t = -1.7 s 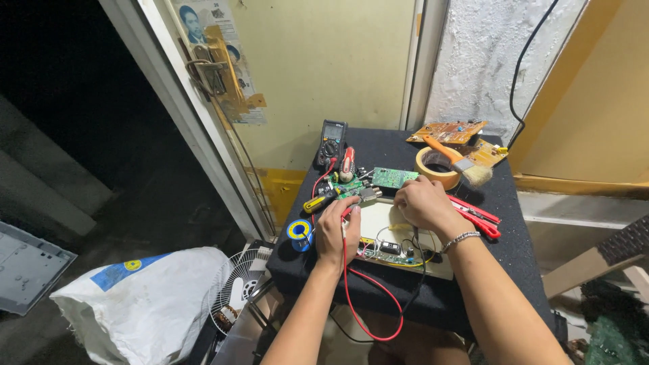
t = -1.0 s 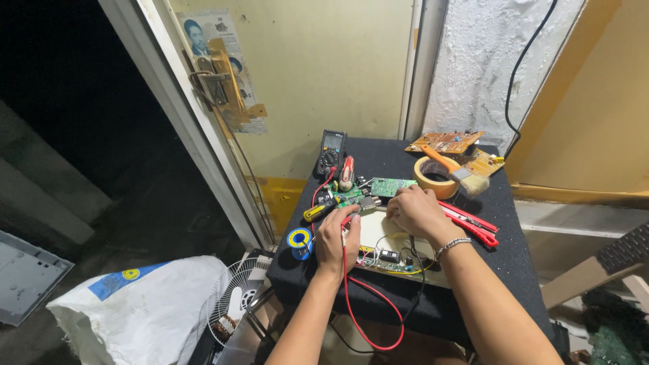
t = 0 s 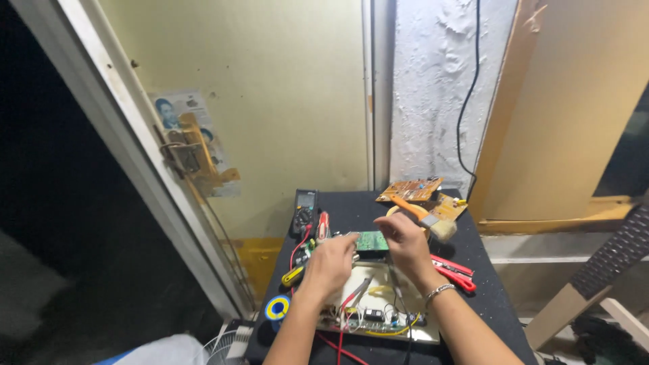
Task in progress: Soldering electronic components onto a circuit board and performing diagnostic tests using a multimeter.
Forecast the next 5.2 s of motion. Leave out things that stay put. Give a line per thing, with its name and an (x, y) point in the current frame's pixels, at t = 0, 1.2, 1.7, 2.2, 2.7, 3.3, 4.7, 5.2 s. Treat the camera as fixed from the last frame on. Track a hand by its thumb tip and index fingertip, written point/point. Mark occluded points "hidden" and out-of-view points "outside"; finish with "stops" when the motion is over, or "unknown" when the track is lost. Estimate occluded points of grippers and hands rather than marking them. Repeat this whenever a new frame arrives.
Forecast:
left hand: (347, 250)/(360, 237) (367, 228)/(368, 224) (371, 230)/(371, 228) (369, 229)/(369, 227) (368, 227)/(369, 227) (368, 232)/(368, 230) (364, 234)/(366, 230) (366, 218)/(367, 216)
right hand: (381, 229)/(375, 223) (374, 231)/(372, 227) (371, 231)/(369, 228) (371, 230)/(370, 229) (372, 232)/(369, 231) (371, 232)/(369, 230) (367, 235)/(366, 232) (381, 226)/(380, 224)

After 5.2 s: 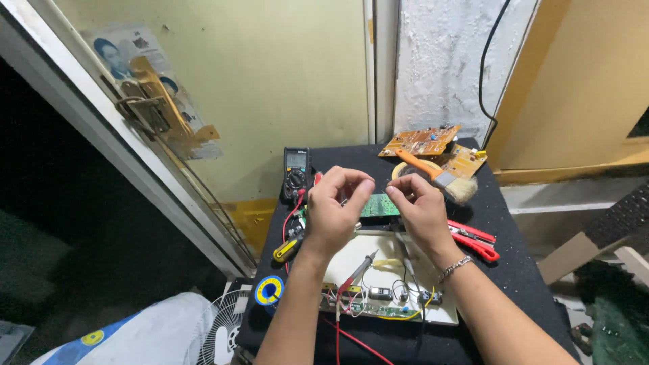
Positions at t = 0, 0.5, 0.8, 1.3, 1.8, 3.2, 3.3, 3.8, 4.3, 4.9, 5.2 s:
orange soldering iron: hidden hidden hidden hidden hidden hidden (573, 311) (597, 178) (470, 213) (447, 231) (441, 233)
left hand: (373, 184)/(375, 182) (517, 357)/(509, 323) (378, 211)/(375, 190) (370, 200)/(372, 195) (363, 208)/(364, 205) (361, 216)/(362, 212) (360, 214)/(361, 213) (357, 220)/(358, 219) stops
right hand: (390, 188)/(389, 186) (388, 190)/(387, 185) (388, 188)/(386, 185) (373, 199)/(373, 197) (547, 204)/(539, 198) (603, 312)/(590, 314) (611, 326)/(601, 329) (632, 213)/(617, 203) (480, 212)/(471, 206) (452, 226)/(445, 223) (446, 228)/(441, 223)

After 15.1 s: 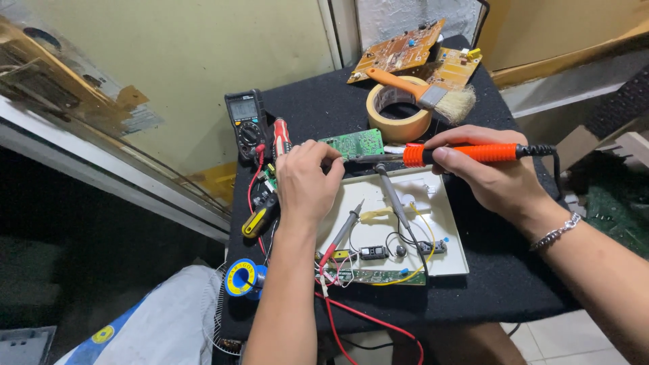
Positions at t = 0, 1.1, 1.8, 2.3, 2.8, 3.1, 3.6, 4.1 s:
orange soldering iron: (433, 154) (434, 154) (435, 153) (436, 154) (433, 167) stops
right hand: (437, 153)/(428, 148) (439, 152)/(430, 148) (440, 150)/(430, 147) (439, 152)/(431, 148) (437, 170)/(429, 162) (440, 170)/(431, 161) (443, 165)/(434, 160) (443, 165)/(433, 160)

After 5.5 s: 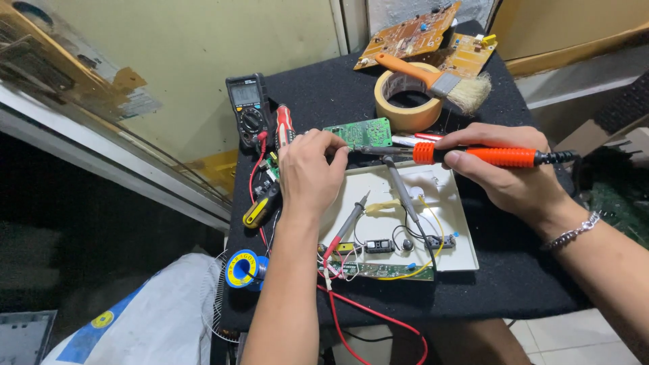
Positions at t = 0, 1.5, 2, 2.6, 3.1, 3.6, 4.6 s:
orange soldering iron: (444, 154) (469, 124) (476, 113) (468, 115) (469, 115) (384, 107) (373, 102)
left hand: (343, 148)/(342, 153) (337, 145)/(337, 144) (339, 143)/(331, 136) (338, 145)/(326, 134) (339, 145)/(329, 139) (345, 152)/(343, 149) (349, 151)/(348, 150)
right hand: (450, 155)/(440, 148) (480, 131)/(471, 114) (484, 132)/(471, 103) (475, 134)/(466, 107) (469, 135)/(461, 108) (383, 149)/(366, 96) (370, 153)/(356, 95)

